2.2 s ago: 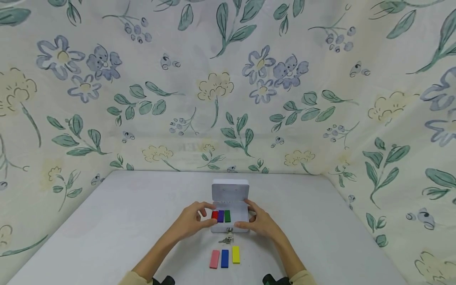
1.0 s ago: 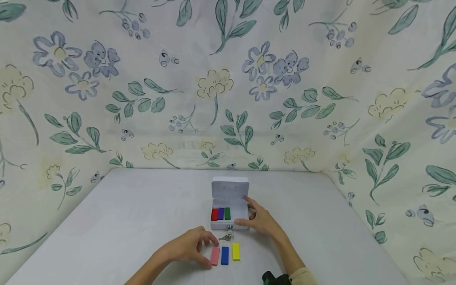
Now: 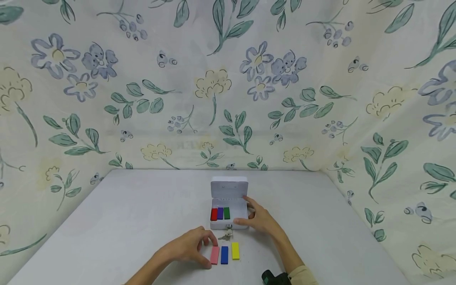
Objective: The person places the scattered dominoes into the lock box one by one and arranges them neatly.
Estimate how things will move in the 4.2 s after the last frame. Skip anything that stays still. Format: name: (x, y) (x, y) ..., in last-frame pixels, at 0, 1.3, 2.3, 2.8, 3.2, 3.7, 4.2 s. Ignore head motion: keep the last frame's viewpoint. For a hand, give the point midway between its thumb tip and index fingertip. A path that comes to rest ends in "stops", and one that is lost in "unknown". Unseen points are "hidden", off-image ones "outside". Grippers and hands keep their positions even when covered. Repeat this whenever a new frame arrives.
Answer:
pink domino: (214, 255) (217, 243) (220, 221) (223, 213) (226, 210) (228, 209) (231, 209)
left hand: (210, 256) (213, 244) (215, 222) (218, 215) (221, 212) (223, 211) (225, 211)

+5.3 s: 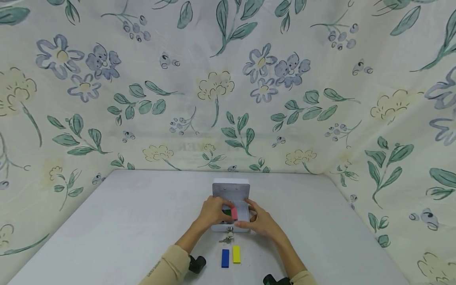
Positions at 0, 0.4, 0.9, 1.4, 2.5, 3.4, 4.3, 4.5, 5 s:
left hand: (229, 215) (228, 216) (227, 217) (226, 213) (225, 241) (223, 257) (223, 259) (223, 260) (222, 254)

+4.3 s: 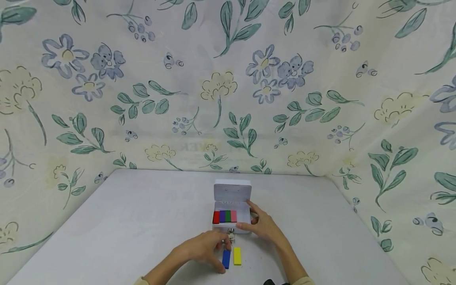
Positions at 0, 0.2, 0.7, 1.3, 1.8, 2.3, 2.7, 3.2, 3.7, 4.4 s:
blue domino: (227, 259) (227, 259) (226, 253) (226, 239) (225, 225) (228, 217) (230, 212) (235, 211) (237, 212) (238, 214)
left hand: (223, 260) (224, 261) (223, 255) (222, 241) (222, 226) (226, 217) (227, 213) (232, 212) stops

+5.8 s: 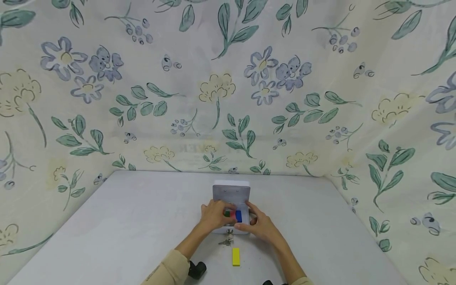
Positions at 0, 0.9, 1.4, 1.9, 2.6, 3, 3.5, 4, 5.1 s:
yellow domino: (236, 256) (236, 256) (236, 256) (236, 256) (236, 257) (236, 257) (236, 256) (232, 238) (237, 214)
left hand: (232, 215) (227, 230) (228, 246) (230, 254) (231, 258) (231, 259) (231, 258) (227, 241) (231, 215)

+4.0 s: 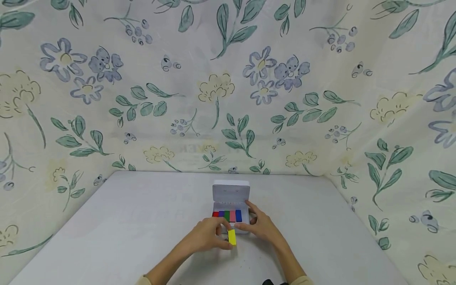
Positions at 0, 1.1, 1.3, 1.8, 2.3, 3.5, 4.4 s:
yellow domino: (232, 237) (236, 213) (238, 212) (241, 213) (242, 215) stops
left hand: (227, 240) (231, 214) (233, 214) (236, 215) (237, 215) stops

